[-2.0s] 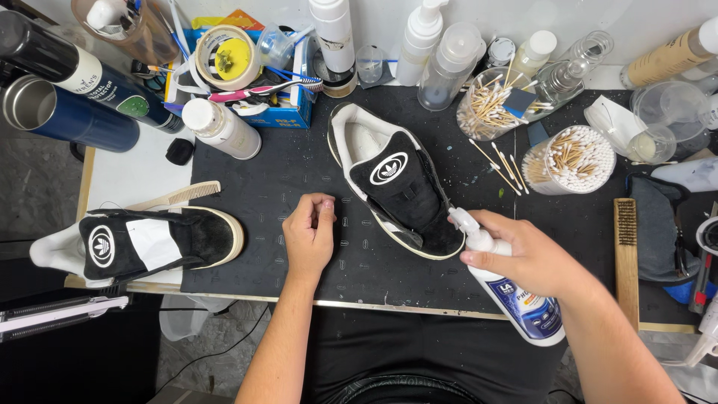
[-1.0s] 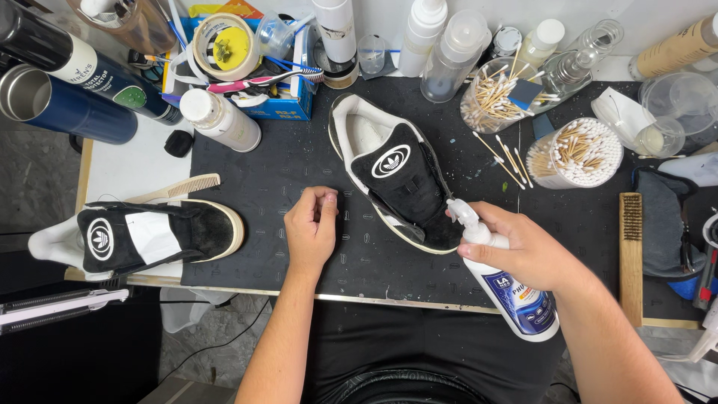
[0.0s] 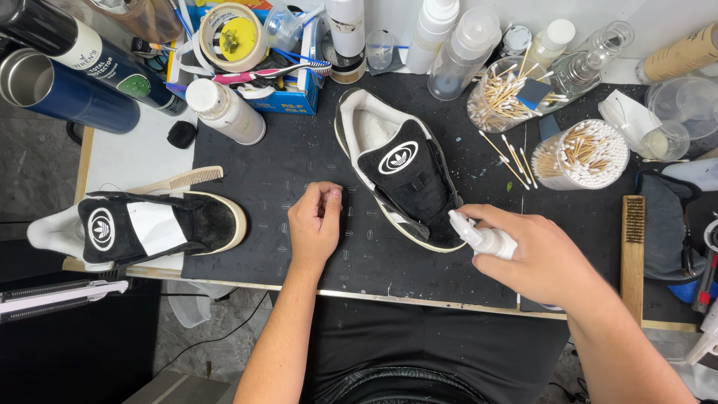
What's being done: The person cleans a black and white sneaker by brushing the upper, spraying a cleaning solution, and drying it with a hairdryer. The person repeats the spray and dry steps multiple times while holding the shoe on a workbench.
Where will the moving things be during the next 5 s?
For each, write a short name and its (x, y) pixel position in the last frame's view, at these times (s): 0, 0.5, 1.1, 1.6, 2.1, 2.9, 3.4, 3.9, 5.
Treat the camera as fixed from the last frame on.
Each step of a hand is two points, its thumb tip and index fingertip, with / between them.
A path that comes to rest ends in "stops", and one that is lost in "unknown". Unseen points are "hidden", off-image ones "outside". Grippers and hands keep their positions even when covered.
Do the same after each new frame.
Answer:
white spray bottle with blue label: (510, 258) (507, 256) (496, 254) (476, 250) (446, 253) (405, 244) (445, 238) (448, 237) (442, 238)
right hand: (478, 264)/(461, 212) (474, 252)/(457, 213) (465, 244)/(447, 211) (441, 240)/(430, 207) (412, 236)/(406, 204) (373, 232)/(379, 193) (409, 207)/(401, 182) (415, 205)/(404, 182) (401, 202)/(392, 181)

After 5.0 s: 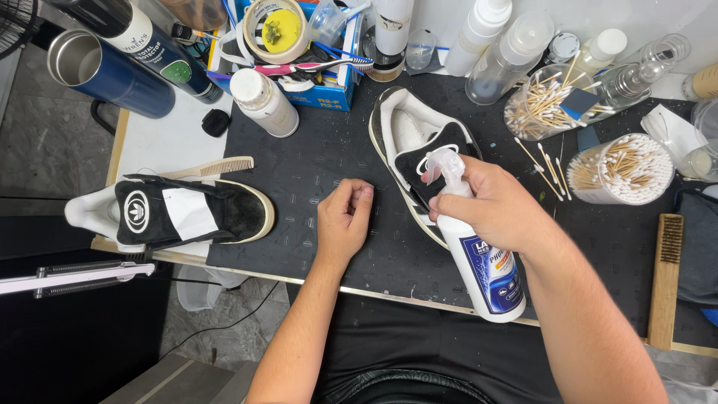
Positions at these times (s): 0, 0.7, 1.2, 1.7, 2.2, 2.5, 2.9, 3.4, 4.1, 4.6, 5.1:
white spray bottle with blue label: (477, 245) (517, 226) (548, 284) (540, 289) (543, 300) (543, 296) (539, 291) (540, 285) (531, 269) (533, 272) (539, 276)
left hand: (369, 188)/(369, 190) (368, 187)/(369, 189) (369, 188)/(368, 190) (367, 188)/(367, 189) (482, 189)/(486, 176) (495, 179)/(482, 171) (498, 171)/(484, 166) (488, 145)/(493, 130) (374, 196)/(367, 180) (415, 231)/(435, 216) (411, 232)/(433, 216)
right hand: (437, 205)/(428, 183) (489, 189)/(478, 167) (506, 253)/(493, 229) (489, 254)/(492, 227) (503, 262)/(492, 236) (504, 257)/(494, 234) (503, 250)/(495, 229) (496, 255)/(488, 231) (483, 249)/(482, 222) (481, 251)/(482, 224) (489, 258)/(490, 231)

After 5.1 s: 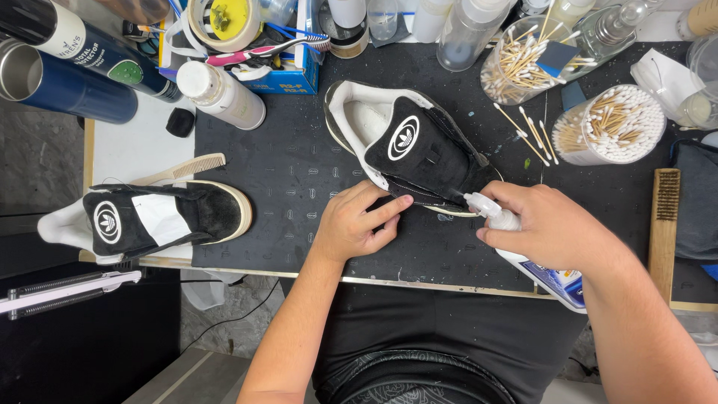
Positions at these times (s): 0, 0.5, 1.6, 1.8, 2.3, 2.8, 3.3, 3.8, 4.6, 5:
white spray bottle with blue label: (528, 252) (484, 245) (467, 237) (458, 235) (511, 242) (512, 241) (507, 228) (524, 231) (539, 242) (555, 255)
left hand: (393, 216)/(411, 199) (394, 217)/(414, 198) (390, 216)/(402, 201) (390, 215)/(401, 201) (384, 212)/(407, 193) (379, 205)/(388, 183) (350, 172)/(339, 154) (354, 170)/(351, 160) (355, 168)/(354, 162) (356, 167)/(357, 163)
right hand: (475, 237)/(476, 207) (445, 240)/(445, 204) (423, 238)/(421, 198) (413, 237)/(413, 198) (462, 230)/(465, 196) (460, 229)/(459, 197) (454, 210)/(451, 178) (474, 206)/(469, 178) (483, 225)/(480, 197) (498, 236)/(503, 216)

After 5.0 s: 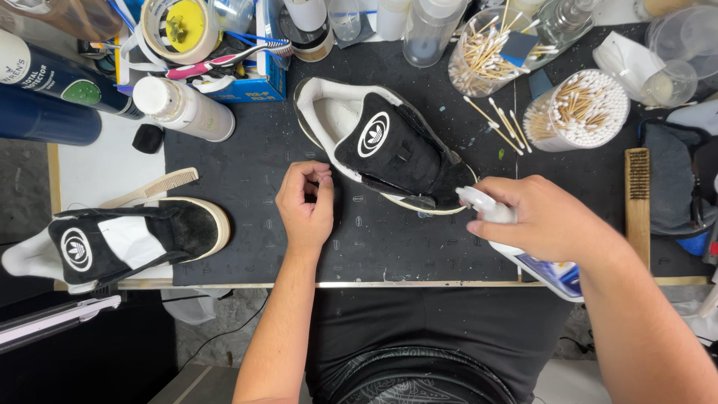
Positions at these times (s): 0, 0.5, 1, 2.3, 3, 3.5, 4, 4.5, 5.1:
white spray bottle with blue label: (523, 245) (528, 250) (529, 250) (543, 239) (487, 211) (467, 208) (458, 201) (455, 200) (449, 216)
right hand: (467, 231)/(472, 211) (475, 240)/(473, 211) (479, 248)/(475, 215) (488, 221)/(497, 202) (439, 194)/(436, 167) (424, 188)/(416, 162) (420, 163)/(409, 151) (415, 155)/(411, 142) (407, 182)/(399, 172)

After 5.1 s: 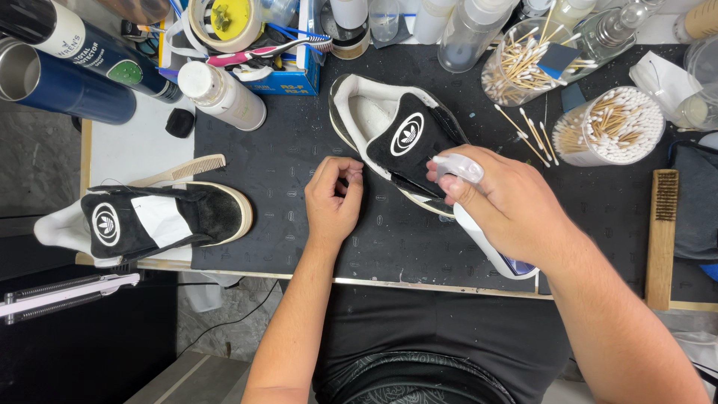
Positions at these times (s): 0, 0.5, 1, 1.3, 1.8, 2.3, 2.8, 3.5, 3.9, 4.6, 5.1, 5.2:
white spray bottle with blue label: (485, 220) (531, 243) (551, 248) (571, 264) (551, 287) (572, 248) (574, 250) (568, 252) (553, 252) (530, 234) (515, 238) (516, 235)
right hand: (445, 183)/(435, 173) (487, 203)/(478, 191) (513, 203)/(505, 194) (531, 221)/(524, 211) (520, 238)/(512, 226) (533, 215)/(528, 198) (536, 214)/(533, 196) (530, 229)/(529, 211) (515, 234)/(513, 218) (491, 202)/(487, 185) (476, 210)/(472, 194) (478, 207)/(475, 190)

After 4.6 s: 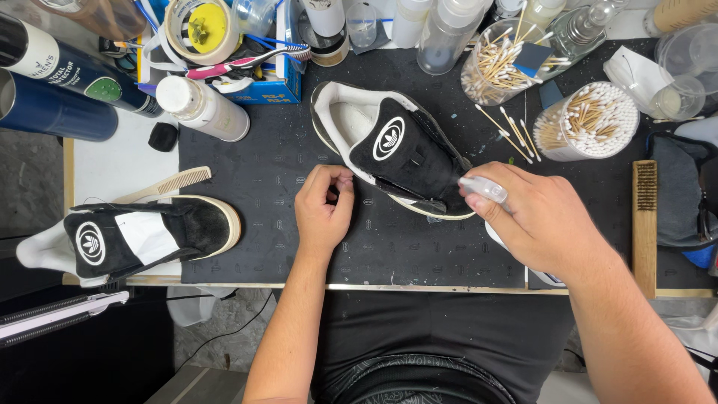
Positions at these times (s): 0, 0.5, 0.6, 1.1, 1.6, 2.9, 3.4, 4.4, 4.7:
white spray bottle with blue label: (510, 230) (496, 235) (497, 232) (514, 230) (509, 226) (467, 209) (455, 216) (449, 219) (470, 226)
right hand: (470, 201)/(467, 185) (457, 210)/(453, 193) (458, 206)/(455, 190) (474, 189)/(475, 176) (471, 181)/(470, 165) (437, 153)/(437, 139) (421, 175)/(416, 159) (408, 200)/(406, 179) (431, 208)/(430, 188)

